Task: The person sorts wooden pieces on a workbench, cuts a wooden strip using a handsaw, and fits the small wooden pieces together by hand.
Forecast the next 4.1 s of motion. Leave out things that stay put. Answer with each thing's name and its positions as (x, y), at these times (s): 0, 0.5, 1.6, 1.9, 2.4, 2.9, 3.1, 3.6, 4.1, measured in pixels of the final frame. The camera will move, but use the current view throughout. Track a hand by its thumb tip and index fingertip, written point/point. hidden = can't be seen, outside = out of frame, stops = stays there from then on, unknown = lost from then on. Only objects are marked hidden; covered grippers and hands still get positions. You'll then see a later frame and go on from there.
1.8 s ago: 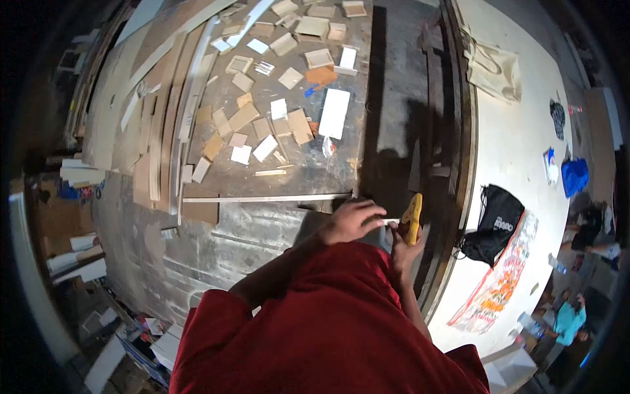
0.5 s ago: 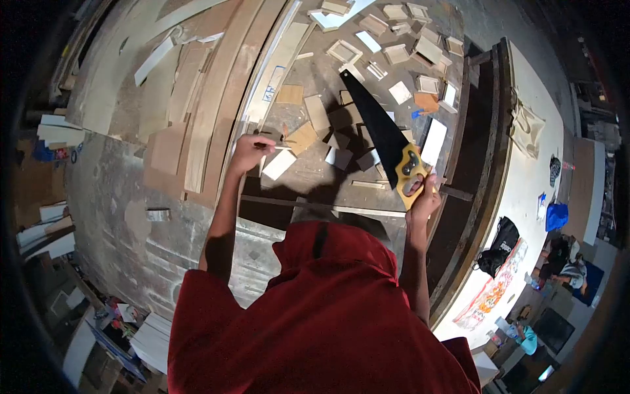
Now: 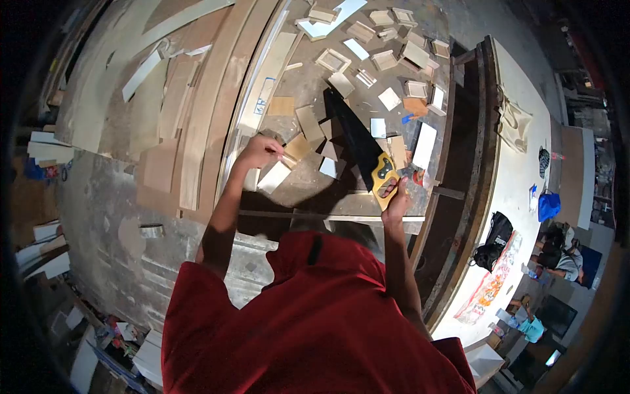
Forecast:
handsaw with yellow handle: (362, 146) (331, 152) (235, 121) (238, 121) stops
short thin wooden strip: (285, 158) (259, 178) (245, 247) (247, 235) (274, 200) (316, 166) (324, 160) (399, 188) (458, 184)
small oblong wooden box: (274, 177) (274, 177) (274, 177) (274, 177) (274, 177) (284, 173) (297, 183) (383, 216) (434, 214)
left hand: (281, 159)/(282, 153) (259, 180)/(257, 172) (240, 252)/(237, 247) (242, 243)/(237, 238) (270, 198)/(268, 194) (288, 179)/(275, 164) (312, 196)/(295, 169) (405, 219)/(390, 173) (457, 211)/(451, 174)
right hand: (406, 177)/(393, 181) (375, 184)/(361, 188) (233, 158)/(228, 164) (235, 165)/(247, 170) (285, 205)/(281, 199) (317, 171)/(318, 171) (335, 171)/(336, 166) (416, 197)/(416, 185) (468, 193)/(471, 184)

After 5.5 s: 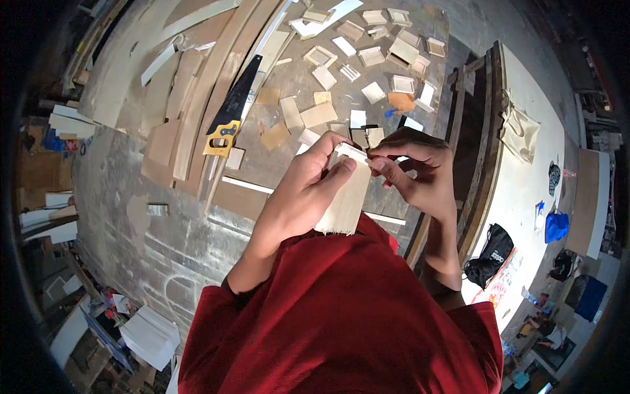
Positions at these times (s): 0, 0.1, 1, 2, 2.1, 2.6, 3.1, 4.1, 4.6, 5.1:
short thin wooden strip: (354, 153) (356, 154) (371, 154) (374, 151) (374, 150) (375, 149) (380, 150) (340, 153) (298, 181) (255, 174)
small oblong wooden box: (345, 192) (346, 193) (354, 193) (358, 193) (358, 193) (359, 193) (361, 190) (283, 165) (272, 164) (270, 163)
left hand: (354, 161)/(358, 153) (355, 162)/(357, 154) (366, 161)/(364, 151) (371, 161)/(365, 156) (372, 161)/(364, 156) (374, 157)/(367, 156) (376, 147)/(365, 151) (285, 153)/(279, 147) (269, 153)/(267, 142) (252, 179)/(252, 176)
right hand: (376, 164)/(372, 152) (378, 164)/(374, 154) (393, 167)/(390, 158) (391, 164)/(391, 157) (391, 165)/(392, 158) (391, 164)/(391, 156) (395, 162)/(395, 154) (358, 163)/(357, 161) (313, 184)/(312, 183) (262, 175)/(261, 172)

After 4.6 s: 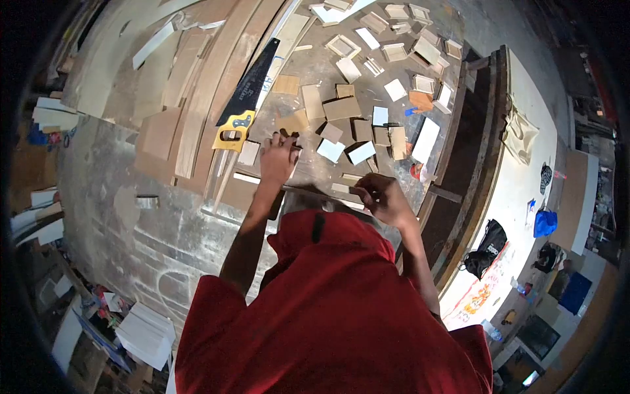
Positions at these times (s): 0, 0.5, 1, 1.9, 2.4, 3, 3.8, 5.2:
handsaw with yellow handle: (245, 96) (245, 96) (245, 96) (243, 99) (243, 97) (262, 94) (512, 241) (431, 215)
short thin wooden strip: (343, 188) (298, 180) (265, 194) (229, 218) (224, 215) (274, 204) hidden (419, 221)
long thin wooden strip: (320, 196) (320, 196) (320, 196) (320, 196) (320, 196) (320, 196) (335, 198) (342, 193)
left hand: (296, 151)/(294, 138) (297, 187)/(294, 182) (264, 194)/(266, 191) (226, 223)/(230, 218) (222, 220)/(226, 217) (270, 214)/(272, 211) (401, 222)/(407, 218) (421, 223)/(423, 221)
right hand: (361, 192)/(358, 190) (306, 182)/(304, 178) (274, 183)/(272, 185) (227, 138)/(242, 143) (236, 133)/(240, 142) (267, 156)/(272, 156) (490, 265)/(489, 263) (420, 224)/(423, 224)

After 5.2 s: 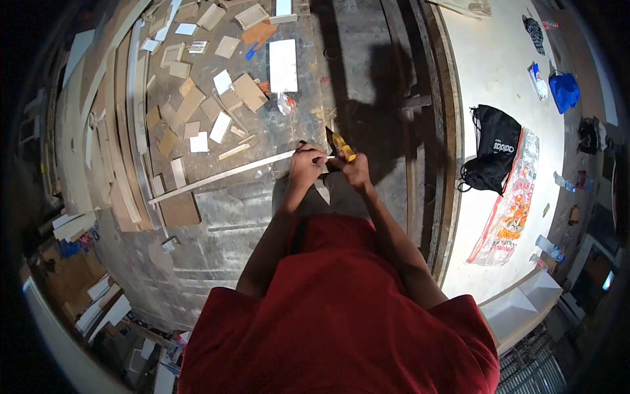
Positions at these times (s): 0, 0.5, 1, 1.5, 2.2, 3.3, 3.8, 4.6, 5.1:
handsaw with yellow handle: (338, 143) (340, 142) (342, 136) (342, 137) (331, 167) (332, 158) (352, 149) (329, 151) (328, 153)
left hand: (325, 160)/(324, 157) (324, 160)/(327, 156) (318, 140)/(318, 122) (315, 129)/(300, 116) (306, 131)/(298, 117) (307, 129)/(300, 117) (311, 136)/(303, 114) (308, 133)/(302, 118) (307, 130)/(301, 116)
right hand: (333, 161)/(340, 159) (333, 159)/(343, 155) (334, 159)/(344, 156) (341, 155)/(346, 154) (338, 193)/(341, 190) (338, 182)/(339, 182) (351, 195)/(352, 185) (330, 177)/(333, 180) (329, 181)/(331, 180)

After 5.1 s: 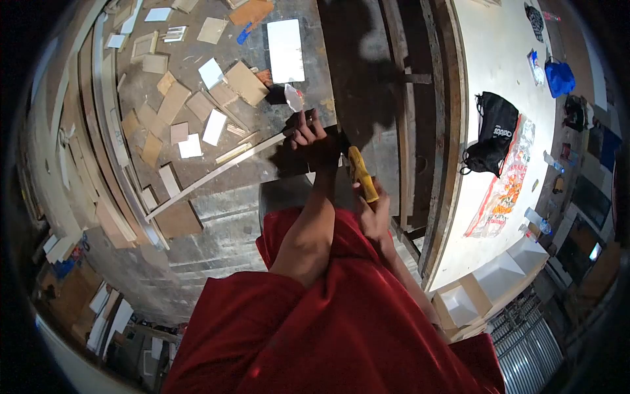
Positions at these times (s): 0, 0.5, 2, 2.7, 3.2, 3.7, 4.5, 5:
handsaw with yellow handle: (352, 158) (354, 175) (367, 174) (146, 151) (118, 145) (109, 168) stops
short thin wooden strip: hidden hidden hidden (129, 205) (132, 217) (145, 226) (132, 209) (132, 200)
left hand: (319, 126)/(312, 111) (319, 125)/(314, 112) (347, 216)/(346, 208) (132, 209)/(127, 208) (134, 223)/(131, 220) (148, 231)/(146, 233) (132, 213)/(130, 209) (137, 202)/(134, 199)
right hand: (356, 189)/(357, 187) (363, 204)/(361, 201) (358, 214)/(367, 206) (191, 265)/(207, 253) (112, 146)/(126, 149) (73, 149)/(88, 145) (95, 166)/(94, 160) (134, 203)/(133, 200)

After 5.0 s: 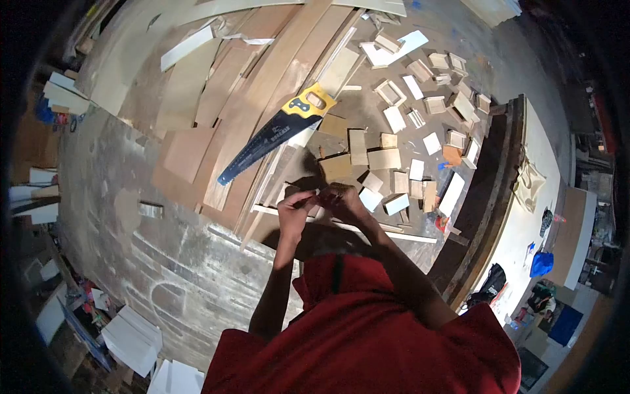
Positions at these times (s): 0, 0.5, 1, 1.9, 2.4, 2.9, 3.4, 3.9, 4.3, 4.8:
short thin wooden strip: (316, 194) (368, 202) (441, 218) (487, 247) (477, 252) (451, 258) (393, 244) (398, 248) (406, 258) (415, 268)
small shallow wooden box: (290, 191) (292, 188) (411, 216) (471, 246) (463, 258) (429, 256) (374, 239) (333, 224) (293, 192) (297, 196)
left hand: (315, 199)/(314, 193) (300, 203)/(287, 185) (429, 235)/(431, 207) (485, 263)/(495, 242) (481, 274)/(486, 251) (442, 273)/(443, 250) (384, 246)/(377, 233) (341, 229)/(336, 218) (302, 197)/(276, 192) (416, 267)/(416, 261)
right hand: (321, 200)/(322, 197) (368, 211)/(370, 208) (443, 222)/(444, 214) (491, 246)/(492, 243) (481, 253)/(482, 248) (453, 259)/(452, 256) (399, 245)/(396, 246) (401, 249)/(397, 252) (422, 267)/(418, 271) (418, 272)/(416, 267)

